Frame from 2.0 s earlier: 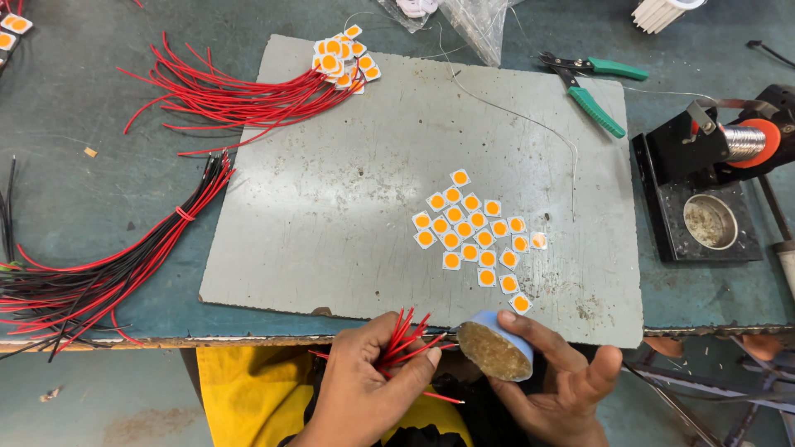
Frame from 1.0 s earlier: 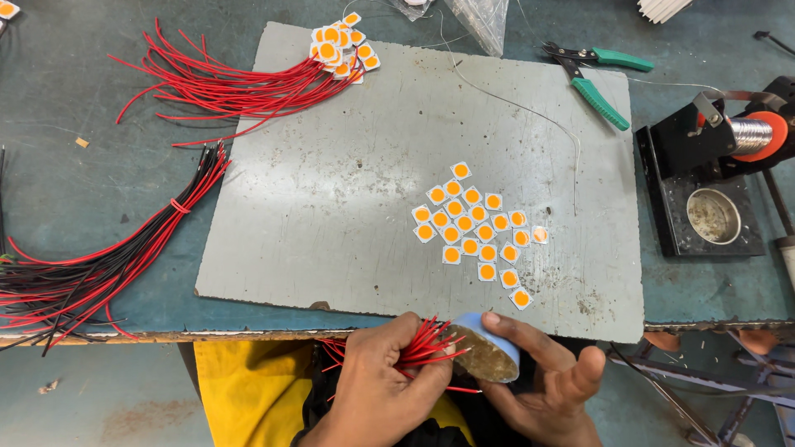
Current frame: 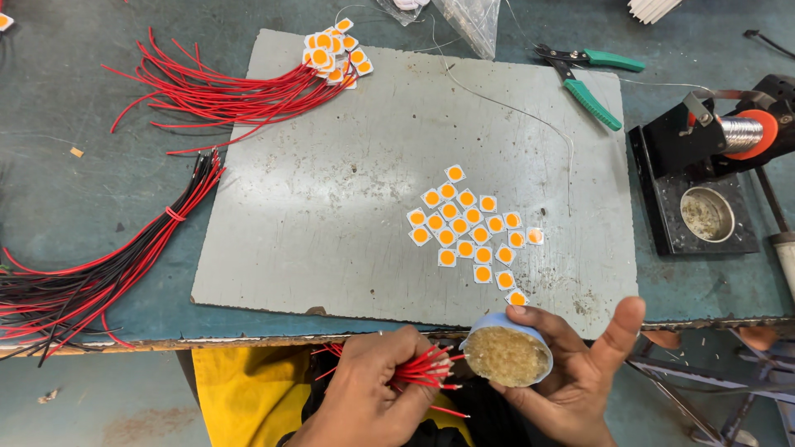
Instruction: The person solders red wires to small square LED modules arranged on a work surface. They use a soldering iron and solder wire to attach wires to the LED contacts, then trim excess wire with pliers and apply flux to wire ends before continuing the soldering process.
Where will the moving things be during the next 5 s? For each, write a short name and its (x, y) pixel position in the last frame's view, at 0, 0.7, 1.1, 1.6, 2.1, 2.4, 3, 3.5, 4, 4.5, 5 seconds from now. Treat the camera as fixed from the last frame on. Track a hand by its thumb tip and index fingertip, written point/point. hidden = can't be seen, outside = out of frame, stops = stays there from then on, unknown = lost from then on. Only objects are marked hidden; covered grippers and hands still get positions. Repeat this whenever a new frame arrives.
bunch of short red wires: (404, 369) (399, 368) (391, 354) (395, 357) (391, 356) (279, 348) (265, 262) (276, 261) (317, 267) (293, 287) (295, 289)
small blue flux cup: (507, 353) (521, 348) (497, 340) (488, 349) (496, 342) (549, 306) (599, 193) stops
blue-handled soldering iron: hidden hidden hidden hidden hidden hidden outside outside (784, 344) (463, 220) (499, 256)
left hand: (433, 376)/(426, 370) (428, 374)/(420, 361) (436, 357)/(399, 370) (441, 359)/(406, 367) (430, 357)/(399, 362) (345, 340)/(320, 340) (341, 275)/(342, 264) (356, 290)/(364, 273) (387, 321)/(403, 292) (350, 324)/(380, 291) (360, 333)/(387, 296)
right hand: (501, 381)/(635, 310) (513, 376)/(640, 297) (491, 366)/(618, 319) (480, 374)/(614, 346) (489, 368)/(623, 338) (533, 335)/(687, 283) (666, 229)/(763, 191) outside outside (463, 266)/(452, 236) (469, 300)/(483, 280)

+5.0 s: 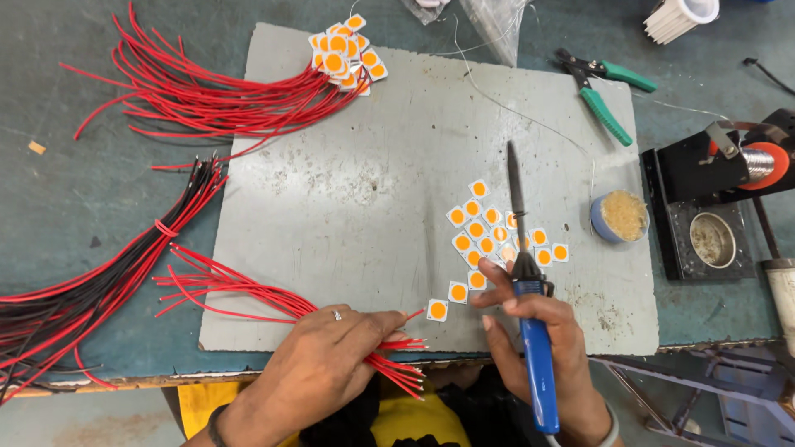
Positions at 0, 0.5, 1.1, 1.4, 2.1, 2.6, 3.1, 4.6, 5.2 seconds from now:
bunch of short red wires: (298, 308) (286, 316) (308, 337) (310, 333) (314, 322) stops
blue-handled soldering iron: (528, 283) (470, 287) (469, 300) (512, 307) (589, 386) (572, 387) (578, 386) stops
square white and orange LED module: (437, 309) (436, 322) stops
left hand: (367, 354)/(399, 316) (384, 358)/(389, 340) (400, 383)/(401, 363) (403, 373)/(395, 361) (401, 363)/(392, 353) (402, 363)/(394, 354) (403, 363)/(397, 353) stops
right hand: (481, 320)/(502, 303) (435, 332)/(457, 308) (447, 334)/(459, 322) (489, 350)/(502, 326) (611, 390)/(616, 382) (577, 391)/(587, 383) (590, 377)/(596, 377) (592, 386)/(597, 376) (589, 384)/(596, 372)

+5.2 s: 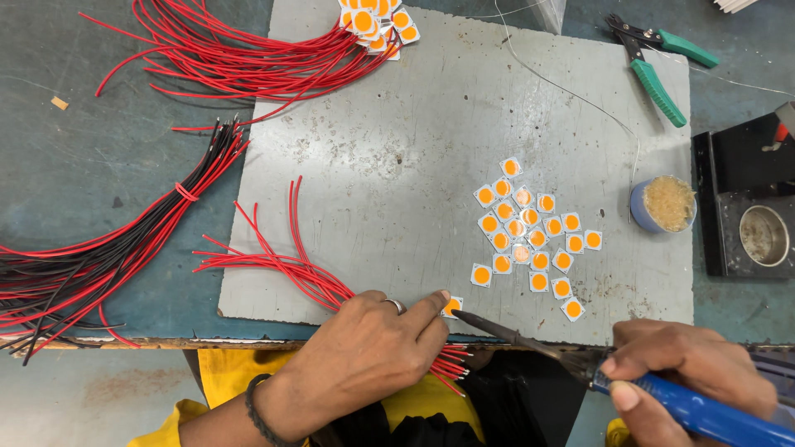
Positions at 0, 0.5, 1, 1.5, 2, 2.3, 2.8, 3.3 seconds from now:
bunch of short red wires: (335, 296) (333, 295) (333, 295) (334, 295) (333, 294) (328, 293) (307, 283) (269, 288)
blue-handled soldering iron: (602, 374) (593, 373) (602, 374) (590, 370) (605, 368) (623, 336) (528, 278) (515, 269)
square white and orange LED module: (452, 307) (452, 307) (452, 306) (451, 306) (451, 306) (449, 306) (460, 276) (436, 208)
left hand: (417, 343)/(415, 329) (417, 342)/(414, 328) (418, 339)/(414, 330) (419, 339)/(415, 331) (418, 339)/(414, 330) (412, 337)/(417, 326) (412, 285)/(416, 267) (379, 250)/(390, 227)
right hand: (613, 378)/(621, 366) (602, 380)/(609, 367) (616, 377)/(624, 363) (604, 381)/(607, 366) (625, 376)/(629, 361) (641, 350)/(637, 323) (497, 301)/(508, 282) (469, 301)/(496, 276)

